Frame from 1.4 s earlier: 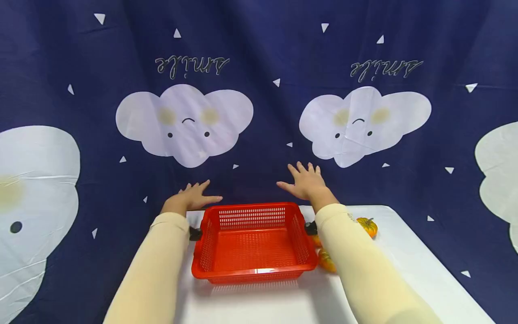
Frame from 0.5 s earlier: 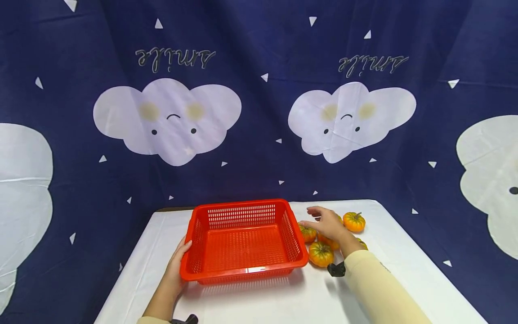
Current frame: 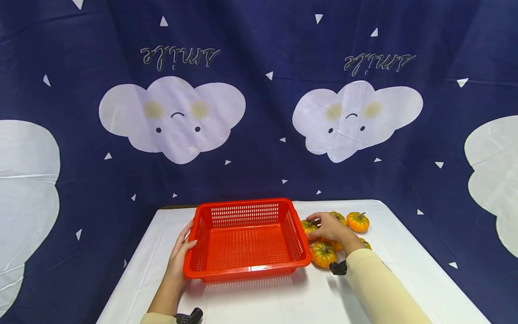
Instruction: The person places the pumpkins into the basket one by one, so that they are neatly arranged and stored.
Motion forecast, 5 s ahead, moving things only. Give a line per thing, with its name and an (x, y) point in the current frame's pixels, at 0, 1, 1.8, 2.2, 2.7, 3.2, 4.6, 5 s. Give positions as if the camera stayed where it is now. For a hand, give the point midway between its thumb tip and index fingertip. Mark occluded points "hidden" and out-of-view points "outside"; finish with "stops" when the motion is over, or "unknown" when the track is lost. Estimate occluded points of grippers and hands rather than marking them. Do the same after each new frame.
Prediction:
small orange pumpkin: (309, 229) (311, 215) (304, 199) (294, 192) (271, 195) (248, 201) (225, 223) (221, 229)
right hand: (307, 229) (311, 214) (304, 198) (295, 191) (273, 194) (250, 200) (225, 223) (221, 229)

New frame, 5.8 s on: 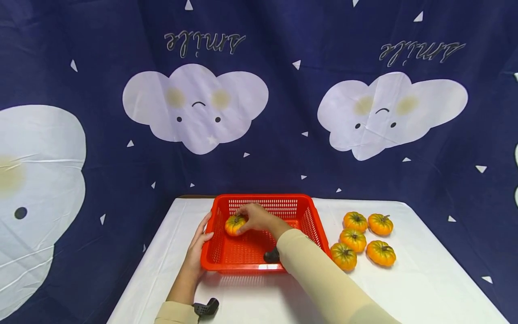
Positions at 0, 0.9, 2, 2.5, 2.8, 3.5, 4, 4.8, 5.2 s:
small orange pumpkin: (380, 254) (380, 254) (380, 254) (380, 254) (381, 253) (381, 253) (384, 247) (375, 231) (368, 224)
right hand: (236, 225) (240, 210) (379, 193) (391, 227) (383, 242) (374, 246) (378, 240) (369, 223) (362, 218)

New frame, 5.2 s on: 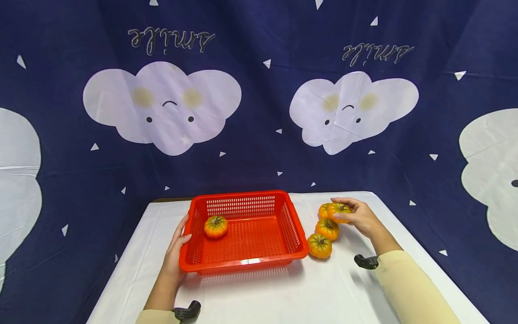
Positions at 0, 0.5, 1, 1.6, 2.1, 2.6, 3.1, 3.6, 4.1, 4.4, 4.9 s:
small orange pumpkin: (339, 212) (332, 207) (319, 200) (300, 193) (285, 191) (265, 196) (248, 206) (234, 220) (225, 232) (220, 237) (214, 246)
right hand: (335, 208) (327, 202) (314, 196) (295, 189) (281, 188) (261, 194) (244, 204) (228, 218) (220, 231) (214, 237) (208, 248)

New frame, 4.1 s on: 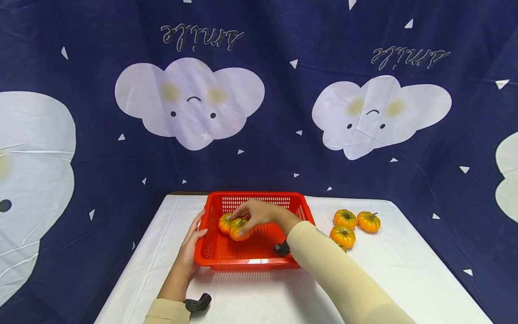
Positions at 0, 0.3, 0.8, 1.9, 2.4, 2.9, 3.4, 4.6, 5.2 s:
small orange pumpkin: (240, 229) (234, 234) (228, 242) stops
small orange pumpkin: (368, 222) (368, 222) (368, 222) (368, 222) (368, 222) (368, 222) (369, 221) (370, 218) (366, 208)
right hand: (235, 228) (229, 234) (222, 244) (245, 201) (328, 170) (380, 194) (375, 213) (371, 212) (367, 202)

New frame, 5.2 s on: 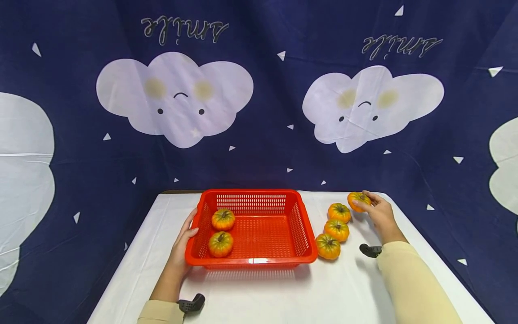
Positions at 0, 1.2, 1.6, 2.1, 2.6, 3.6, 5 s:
small orange pumpkin: (359, 202) (333, 193) (323, 188) (312, 185) (296, 182) (269, 183) (246, 220)
right hand: (361, 195) (334, 187) (324, 183) (313, 181) (296, 179) (270, 180) (245, 221)

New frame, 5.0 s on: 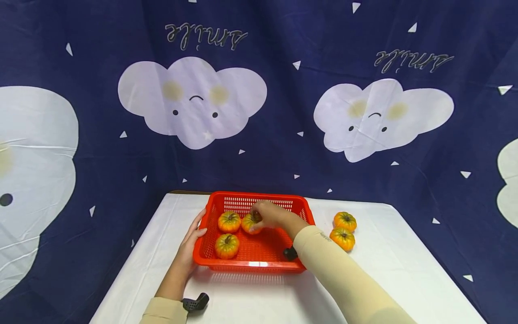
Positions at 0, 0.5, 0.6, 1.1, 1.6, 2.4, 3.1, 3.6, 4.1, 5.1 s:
small orange pumpkin: (344, 221) (344, 221) (344, 221) (344, 221) (344, 221) (347, 221) (350, 218) (352, 213) (350, 208) (331, 200)
right hand: (251, 224) (261, 207) (268, 198) (340, 181) (350, 212) (341, 214) (345, 210) (346, 206) (343, 200) (323, 192)

